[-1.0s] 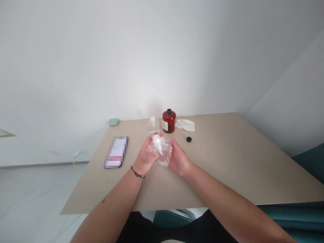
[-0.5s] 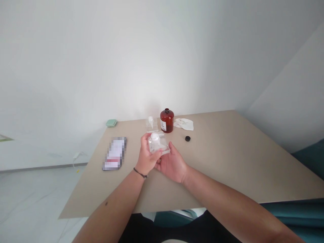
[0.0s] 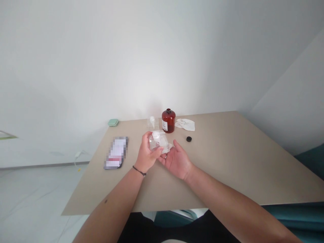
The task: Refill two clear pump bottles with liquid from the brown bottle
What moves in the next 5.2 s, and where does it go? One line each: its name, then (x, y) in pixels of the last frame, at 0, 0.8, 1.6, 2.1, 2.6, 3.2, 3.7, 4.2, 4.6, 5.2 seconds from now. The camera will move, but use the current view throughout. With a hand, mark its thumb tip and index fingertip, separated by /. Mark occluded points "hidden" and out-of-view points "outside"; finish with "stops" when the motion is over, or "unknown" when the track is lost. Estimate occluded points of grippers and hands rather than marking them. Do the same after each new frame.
clear square pump bottle: (159, 142) (139, 138) (137, 127) (144, 128) stops
brown bottle: (169, 121) (169, 121) (169, 121) (169, 121) (169, 121) (169, 121) (163, 143) (162, 167) (164, 161) (166, 159)
small crumpled white tissue: hidden (207, 130) (208, 133) (207, 132) (206, 132) (205, 133) (200, 134) (174, 145) (175, 139) (177, 137)
left hand: (162, 147)/(153, 133) (146, 142)/(130, 131) (141, 124)/(132, 117) (147, 121)/(138, 121) unknown
right hand: (171, 140)/(160, 140) (211, 127)/(209, 124) (209, 131)/(209, 127) (208, 131)/(207, 128) (208, 131)/(205, 128) (207, 132)/(204, 129) (202, 132)/(198, 130) (176, 142)/(173, 146) (181, 148)/(173, 145) (183, 150)/(174, 142)

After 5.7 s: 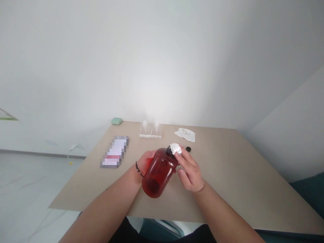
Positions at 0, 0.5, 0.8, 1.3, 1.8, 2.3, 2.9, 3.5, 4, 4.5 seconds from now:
brown bottle: (159, 173) (154, 175) (162, 181) (164, 156) (161, 151) (161, 153) (163, 154) (165, 170) (164, 171) (166, 168)
black bottle cap: (188, 149) (188, 149) (188, 149) (188, 149) (188, 149) (188, 149) (188, 148) (181, 145) (178, 151) (178, 149)
small crumpled white tissue: (175, 148) (173, 151) (172, 158) (181, 144) (193, 142) (198, 155) (201, 155) (206, 155) stops
left hand: (156, 153)/(172, 160) (155, 156)/(172, 164) (167, 165)/(177, 162) (161, 146)/(165, 142) (159, 143)/(160, 136) (160, 145)/(160, 135) (163, 147)/(162, 136) (170, 156)/(171, 143) stops
right hand: (180, 168)/(176, 153) (184, 164)/(172, 156) (186, 160)/(173, 162) (184, 148)/(182, 141) (193, 144)/(192, 136) (199, 147)/(196, 151) (188, 149)/(184, 145) (183, 146)/(184, 143) (182, 152)/(177, 144) (185, 148)/(180, 141)

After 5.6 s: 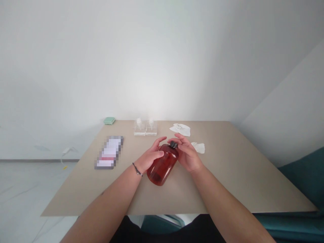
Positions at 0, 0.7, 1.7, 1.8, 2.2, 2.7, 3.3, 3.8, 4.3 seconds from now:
brown bottle: (163, 165) (163, 165) (165, 161) (163, 157) (158, 150) (163, 153) (163, 159) (164, 162) (167, 163)
black bottle cap: (174, 144) (173, 145) (174, 143) (168, 138) (160, 131) (169, 136) (167, 137) (167, 139) (166, 140)
small crumpled white tissue: (199, 148) (199, 148) (199, 148) (199, 148) (181, 137) (173, 140) (173, 139) (173, 141) (160, 140)
left hand: (166, 153)/(167, 138) (166, 153)/(167, 138) (168, 154)/(162, 135) (165, 149)/(160, 134) (159, 141)/(154, 135) (165, 148)/(162, 137) (161, 145)/(165, 143) (166, 154)/(158, 131) (169, 154)/(165, 135)
right hand: (178, 145)/(176, 136) (176, 145)/(176, 134) (178, 142)/(176, 135) (181, 141)/(180, 134) (183, 141)/(178, 136) (175, 147)/(170, 140) (176, 145)/(171, 137) (179, 148)/(172, 140) (176, 138)/(162, 139)

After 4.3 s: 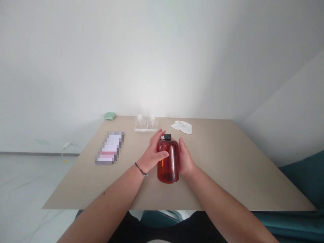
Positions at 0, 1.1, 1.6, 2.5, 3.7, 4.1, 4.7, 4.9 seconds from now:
brown bottle: (168, 160) (166, 142) (163, 138) (160, 136) (159, 141) (159, 139) (162, 140) (164, 141)
black bottle cap: (168, 137) (145, 136) (146, 139) (141, 135) (156, 138) (158, 135) (161, 134) (164, 134)
small crumpled white tissue: (163, 137) hidden hidden hidden (198, 130) stops
left hand: (170, 152)/(166, 132) (164, 149)/(147, 132) (165, 146)/(146, 133) (160, 141)/(143, 130) (167, 149)/(158, 133) (164, 147)/(152, 129) (167, 148)/(159, 132) (169, 150)/(159, 131)
right hand: (178, 135)/(164, 136) (183, 133)/(164, 136) (187, 134)/(171, 132) (185, 133)/(170, 132) (208, 128)/(202, 125) unknown

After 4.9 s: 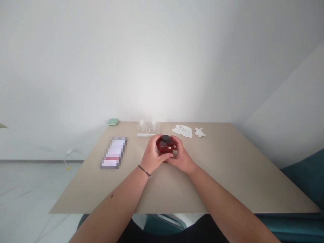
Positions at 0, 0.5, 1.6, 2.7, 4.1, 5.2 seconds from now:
brown bottle: (166, 144) (178, 125) (165, 124) stops
black bottle cap: (166, 138) (184, 115) (166, 114) stops
left hand: (171, 153)/(161, 135) (142, 135)/(130, 127) (144, 136)/(135, 128) (114, 169)/(104, 156) (116, 167)/(110, 158) (116, 168)/(110, 158)
right hand: (164, 158)/(170, 136) (174, 131)/(188, 116) (177, 132)/(183, 123) (181, 142)/(179, 142) stops

